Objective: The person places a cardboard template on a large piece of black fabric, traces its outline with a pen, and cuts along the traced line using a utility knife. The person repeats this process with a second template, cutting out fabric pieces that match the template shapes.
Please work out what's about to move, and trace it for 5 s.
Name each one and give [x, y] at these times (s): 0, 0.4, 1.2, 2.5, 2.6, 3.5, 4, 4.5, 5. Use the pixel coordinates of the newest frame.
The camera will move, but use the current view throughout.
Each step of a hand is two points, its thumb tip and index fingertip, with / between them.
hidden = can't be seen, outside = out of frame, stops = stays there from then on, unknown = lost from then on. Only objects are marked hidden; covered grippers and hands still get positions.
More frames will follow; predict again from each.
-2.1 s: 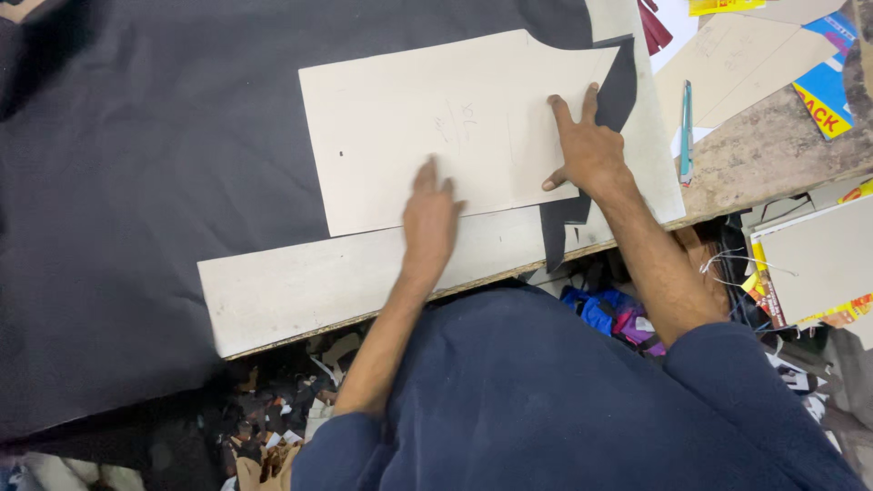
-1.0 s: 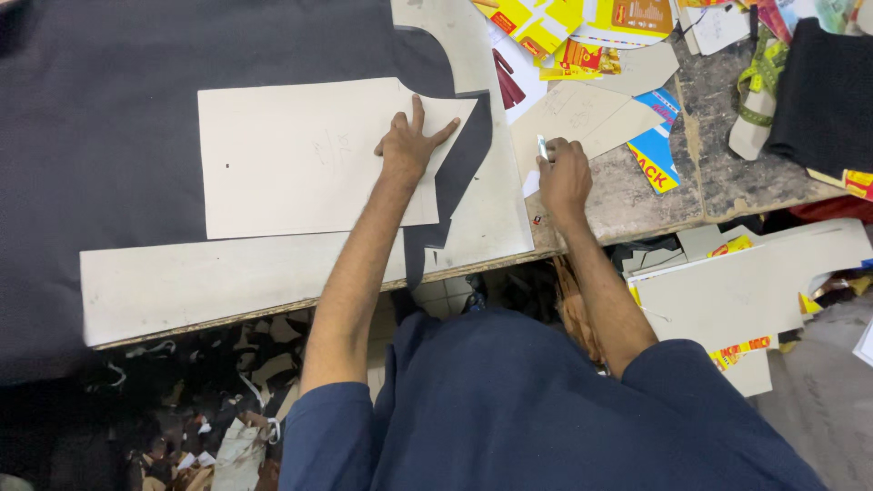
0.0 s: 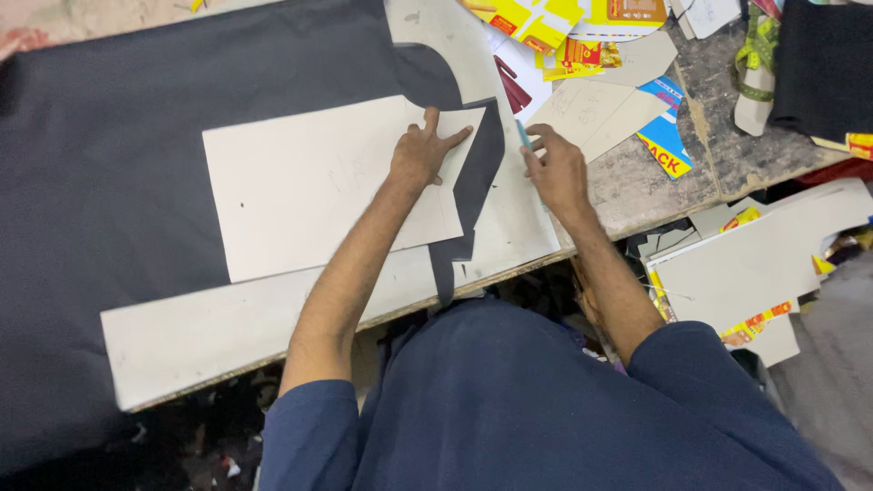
large beige cardboard template: [334, 185] [346, 193] [359, 195] [346, 189] [346, 185] [337, 178] [340, 180] [350, 177] [360, 182]
teal utility knife: [524, 136] [497, 116] [488, 173] [495, 218] [501, 181] [469, 228] [541, 210] [552, 233] [265, 127]
angular black fabric scrap: hidden hidden [465, 181] [465, 181] [483, 181] hidden hidden hidden hidden
left hand: [431, 185]/[472, 129] [451, 193]/[490, 124] [468, 200]/[500, 123] [460, 189]/[498, 137] [459, 183]/[486, 120] [424, 222]/[427, 143] [425, 226]/[427, 144] [369, 174]/[351, 136] [323, 172]/[257, 144]
right hand: [526, 152]/[530, 134] [496, 125]/[502, 105] [492, 155]/[504, 138] [499, 235]/[492, 222] [521, 198]/[521, 192] [442, 238]/[429, 235] [523, 218]/[512, 215] [559, 225]/[554, 221] [291, 125]/[276, 119]

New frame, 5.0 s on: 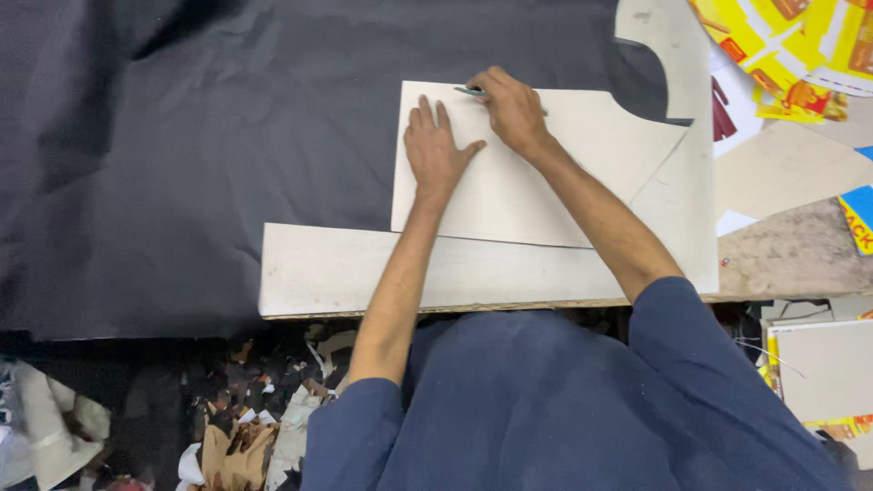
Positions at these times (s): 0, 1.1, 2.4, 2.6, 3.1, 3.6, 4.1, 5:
large beige cardboard template: [518, 166] [504, 177] [499, 169] [494, 170] [495, 167] [512, 165] [545, 170] [544, 181]
teal utility knife: [480, 93] [572, 100] [617, 132] [625, 138] [688, 130] [618, 192] [419, 103] [432, 116]
left hand: [486, 147]/[435, 103] [478, 166]/[404, 105] [475, 163]/[402, 101] [472, 161]/[400, 99] [476, 161]/[401, 96] [490, 158]/[429, 100] [486, 135]/[500, 75] [479, 156]/[518, 107]
right hand: [484, 94]/[474, 85] [532, 98]/[522, 86] [615, 114]/[610, 104] [624, 125]/[614, 113] [697, 135]/[688, 131] [630, 205]/[620, 190] [403, 104]/[408, 83] [415, 114]/[421, 95]

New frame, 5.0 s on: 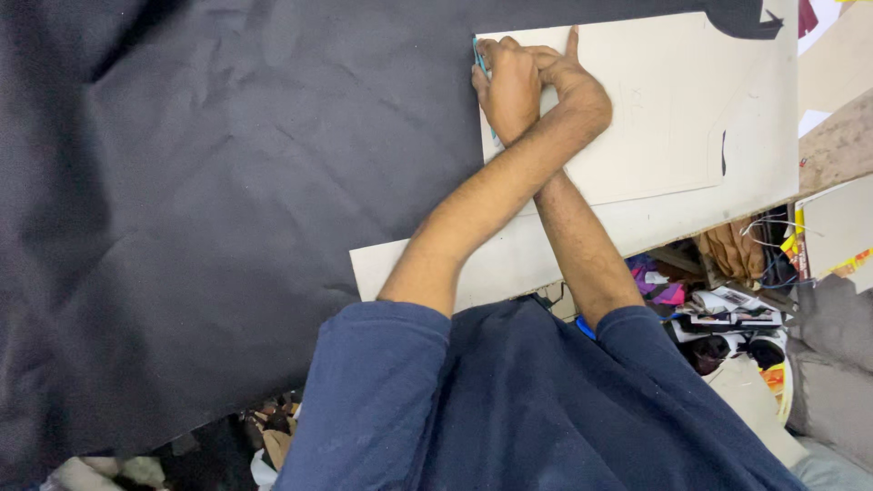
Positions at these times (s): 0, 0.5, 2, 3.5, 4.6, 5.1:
large beige cardboard template: [607, 112] [593, 110] outside hidden hidden outside
teal utility knife: [482, 63] [496, 254] [794, 99] stops
black fabric panel: hidden hidden [574, 100] outside outside outside
left hand: [524, 97]/[564, 28] [507, 90]/[553, 28] outside unknown
right hand: [472, 67]/[477, 40] [495, 271]/[494, 250] [666, 142]/[661, 132] outside outside outside

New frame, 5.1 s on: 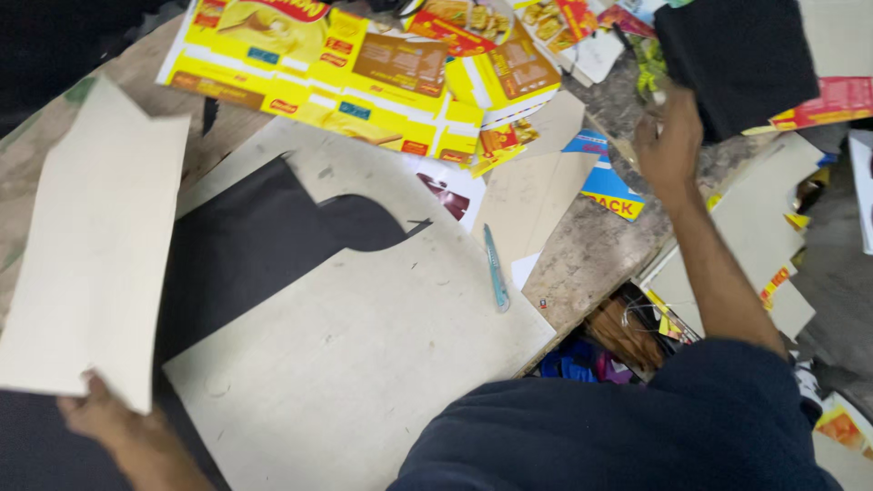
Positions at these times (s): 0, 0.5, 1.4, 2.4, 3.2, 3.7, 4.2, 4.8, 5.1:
large beige cardboard template: [93, 252] [408, 132] [430, 36] stops
large black fabric sheet: [225, 266] [225, 266] [225, 266] outside outside outside outside outside outside
left hand: [84, 367]/[71, 359] [374, 287]/[334, 275] outside outside outside [390, 332]/[355, 301] [384, 305]/[346, 278] [369, 304]/[346, 277] [375, 303]/[349, 277]
right hand: [642, 127]/[650, 93] [438, 259]/[455, 210] [349, 273]/[338, 256] [337, 172]/[340, 155] [483, 316]/[480, 293] [461, 329]/[458, 308] [470, 328]/[464, 315] [409, 319]/[393, 280] [460, 182]/[460, 154]

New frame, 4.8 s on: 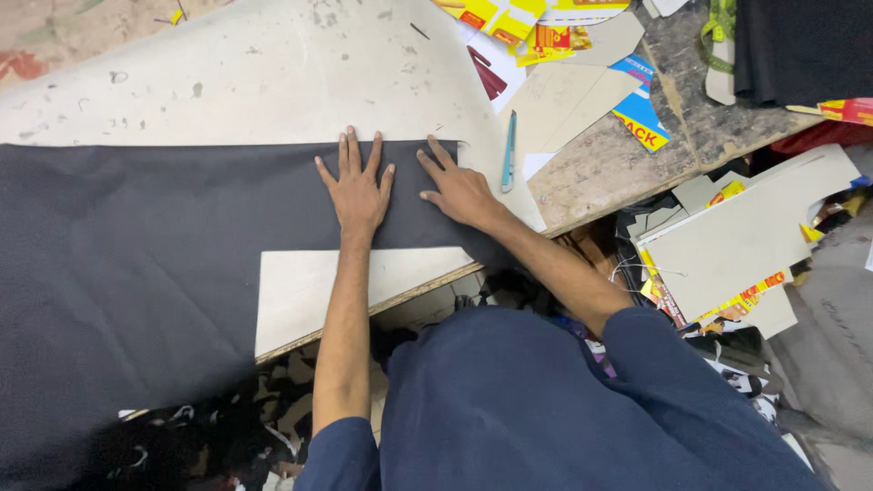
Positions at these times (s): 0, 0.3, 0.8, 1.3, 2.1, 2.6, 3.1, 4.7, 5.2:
large beige cardboard template: outside outside outside outside [203, 17] stops
long yellow Mousline cardboard: [494, 18] [494, 18] outside outside [112, 9] stops
rounded yellow and brown cardboard template: [584, 10] [584, 10] [584, 10] [584, 10] [584, 10] outside outside hidden hidden
right hand: [424, 188]/[421, 144] [514, 67]/[522, 41] outside outside [428, 17]/outside outside unknown

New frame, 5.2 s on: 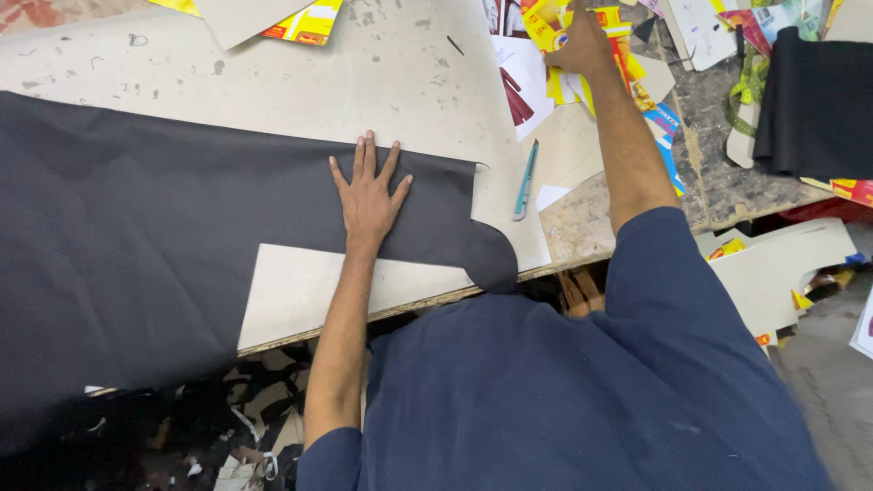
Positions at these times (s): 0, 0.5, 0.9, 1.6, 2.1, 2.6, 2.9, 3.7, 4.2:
small curved cardboard template: [552, 30] [501, 114] [451, 195] [657, 74] [657, 74] hidden hidden hidden hidden
square yellow cardboard template: [570, 82] [570, 82] [570, 82] [581, 54] [591, 61] [439, 206] [434, 210] stops
left hand: [412, 177]/[397, 140] [410, 178]/[397, 141] [404, 183]/[400, 141] [425, 191]/[426, 153] [441, 214]/[441, 171] [421, 207]/[425, 175] [392, 175]/[399, 145] [439, 260]/[455, 186] [441, 262]/[456, 189]

